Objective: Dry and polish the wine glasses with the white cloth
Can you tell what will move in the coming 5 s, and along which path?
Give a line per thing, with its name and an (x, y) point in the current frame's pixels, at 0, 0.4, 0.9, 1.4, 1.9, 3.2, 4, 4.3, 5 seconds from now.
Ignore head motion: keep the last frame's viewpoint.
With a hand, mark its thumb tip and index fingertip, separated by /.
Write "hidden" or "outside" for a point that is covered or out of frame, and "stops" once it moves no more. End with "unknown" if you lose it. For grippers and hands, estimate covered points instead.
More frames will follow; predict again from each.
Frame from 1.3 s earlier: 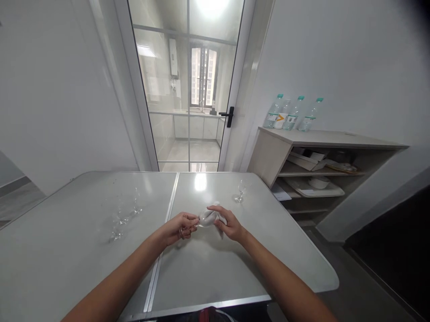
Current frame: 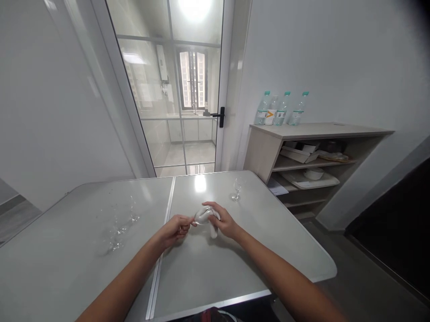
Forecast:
white cloth: (211, 220) (214, 218) (214, 215) (207, 215) (210, 218) (218, 208) (213, 208) (218, 210) (210, 223)
left hand: (195, 218)/(196, 228) (200, 221)/(195, 227) (200, 221)/(197, 222) (192, 214)/(192, 221) (197, 219)/(196, 228) (200, 221)/(198, 231) (200, 224)/(196, 234) stops
right hand: (209, 216)/(204, 206) (209, 209)/(208, 200) (212, 206)/(210, 200) (208, 221)/(203, 207) (209, 215)/(204, 204) (215, 204)/(215, 197) (220, 200)/(218, 191) (222, 200)/(218, 197) (218, 223)/(209, 209)

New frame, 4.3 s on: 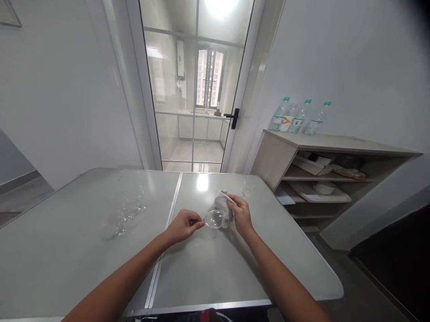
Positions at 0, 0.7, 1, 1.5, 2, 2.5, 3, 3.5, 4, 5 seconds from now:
white cloth: (224, 210) (215, 222) (217, 227) (209, 237) (217, 228) (210, 230) (218, 226) (223, 198) (216, 217) (218, 223)
clear wine glass: (211, 219) (210, 223) (211, 226) (205, 228) (211, 220) (205, 227) (211, 222) (206, 206) (209, 217) (210, 223)
left hand: (204, 223)/(200, 230) (204, 224)/(200, 233) (204, 227)/(198, 234) (201, 229)/(196, 234) (202, 222)/(199, 226) (202, 229)/(194, 231) (205, 225)/(202, 230) (197, 212)/(194, 218) (206, 217)/(202, 228) (206, 227)/(204, 235)
right hand: (229, 201)/(225, 197) (223, 223)/(215, 208) (213, 226)/(211, 224) (221, 233)/(220, 238) (215, 219)/(217, 222) (224, 231)/(221, 234) (214, 222)/(213, 221) (226, 200)/(222, 200) (219, 212)/(214, 212) (214, 210)/(217, 218)

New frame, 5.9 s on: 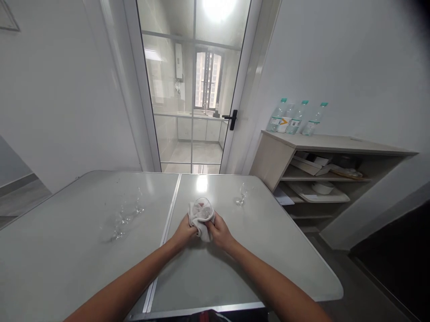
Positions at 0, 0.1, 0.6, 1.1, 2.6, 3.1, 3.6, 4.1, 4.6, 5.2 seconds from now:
white cloth: (202, 221) (204, 225) (213, 212) (205, 215) (225, 211) (228, 211) (218, 212) (215, 215) (213, 228) (204, 232)
clear wine glass: (202, 213) (201, 214) (192, 213) (205, 227) (226, 195) stops
clear wine glass: (138, 202) (138, 202) (138, 202) (138, 202) (138, 202) (138, 202) (138, 202) (141, 202) (157, 196) (198, 213)
left hand: (204, 222)/(203, 205) (200, 218)/(201, 201) (191, 209)/(190, 198) (210, 244)/(212, 226) (199, 214)/(198, 207) (197, 213)/(197, 208) (159, 191)/(159, 180) (152, 199)/(153, 189) (158, 198)/(168, 191) (196, 217)/(196, 220)
right hand: (203, 219)/(201, 215) (202, 220)/(200, 221) (221, 203)/(218, 209) (207, 218)/(207, 219) (230, 219)/(223, 204) (231, 216)/(226, 202) (220, 215)/(215, 210) (213, 217)/(210, 217) (213, 228)/(206, 224) (203, 230)/(199, 226)

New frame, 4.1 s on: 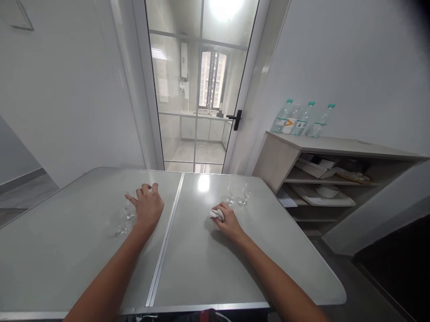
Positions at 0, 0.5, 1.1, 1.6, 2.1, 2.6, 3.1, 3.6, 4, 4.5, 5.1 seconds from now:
white cloth: (217, 215) (215, 227) (206, 230) (213, 230) (214, 220) (207, 226) (202, 227) (209, 222) (209, 207) (213, 220) (208, 218)
clear wine glass: (145, 199) (161, 194) (201, 212) (203, 211) (203, 212) (195, 207) (193, 205) (196, 207) (203, 210) (205, 226) (204, 220)
left hand: (155, 196)/(157, 187) (162, 195)/(172, 189) (198, 216)/(199, 219) (197, 207)/(200, 205) (207, 227)/(203, 216) (201, 212)/(195, 206) (198, 211)/(193, 205) (196, 214)/(195, 209) (205, 218)/(202, 216) (204, 226)/(197, 235) (207, 228)/(201, 230)
right hand: (215, 216)/(213, 216) (215, 227)/(208, 223) (205, 229)/(202, 225) (207, 218)/(204, 218) (216, 218)/(218, 215) (212, 215)/(215, 212) (211, 226)/(206, 217) (223, 202)/(220, 208) (214, 216)/(211, 202) (214, 231)/(209, 207) (217, 212)/(211, 201)

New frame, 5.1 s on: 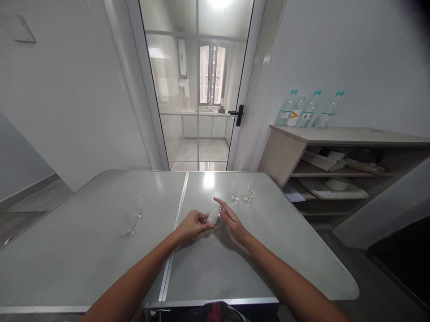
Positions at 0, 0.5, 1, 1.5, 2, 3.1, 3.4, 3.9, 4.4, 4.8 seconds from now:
white cloth: (214, 216) (217, 215) (220, 220) (217, 220) (222, 225) (213, 212) (212, 213) (215, 210) (220, 208) (216, 212)
clear wine glass: (211, 218) (213, 217) (214, 225) (212, 222) (213, 228) (208, 217) (209, 216) (211, 214) stops
left hand: (214, 225)/(208, 228) (211, 225)/(211, 215) (211, 224)/(209, 237) (208, 229)/(208, 219) (210, 225)/(207, 237) (205, 224)/(206, 217) (208, 222)/(209, 217) (205, 221)/(209, 210) (214, 223)/(216, 219) (210, 223)/(211, 211)
right hand: (223, 210)/(217, 199) (225, 204)/(219, 198) (222, 234)/(217, 212) (226, 209)/(216, 208) (228, 238)/(221, 227) (218, 222)/(213, 208) (219, 210)/(214, 203) (221, 209)/(217, 199) (225, 211)/(219, 203) (223, 207)/(217, 200)

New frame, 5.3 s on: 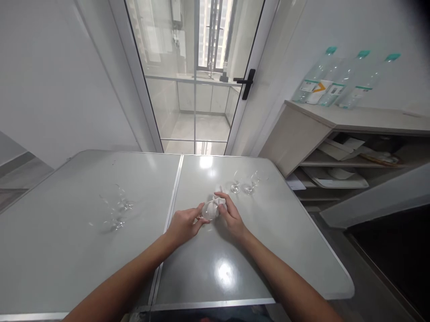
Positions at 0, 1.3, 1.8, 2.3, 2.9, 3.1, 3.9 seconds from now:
white cloth: (214, 207) (220, 202) (212, 217) (215, 204) (213, 215) (219, 204) (209, 208)
left hand: (207, 219)/(207, 209) (202, 205)/(204, 212) (204, 224)/(204, 222) (203, 208)/(198, 214) (203, 224)/(201, 228) (206, 219)/(198, 218) (203, 221)/(203, 221)
right hand: (222, 205)/(216, 197) (217, 214)/(211, 200) (212, 220)/(207, 211) (213, 218)/(203, 205) (216, 213)/(209, 215) (224, 200)/(213, 203) (218, 216)/(207, 207)

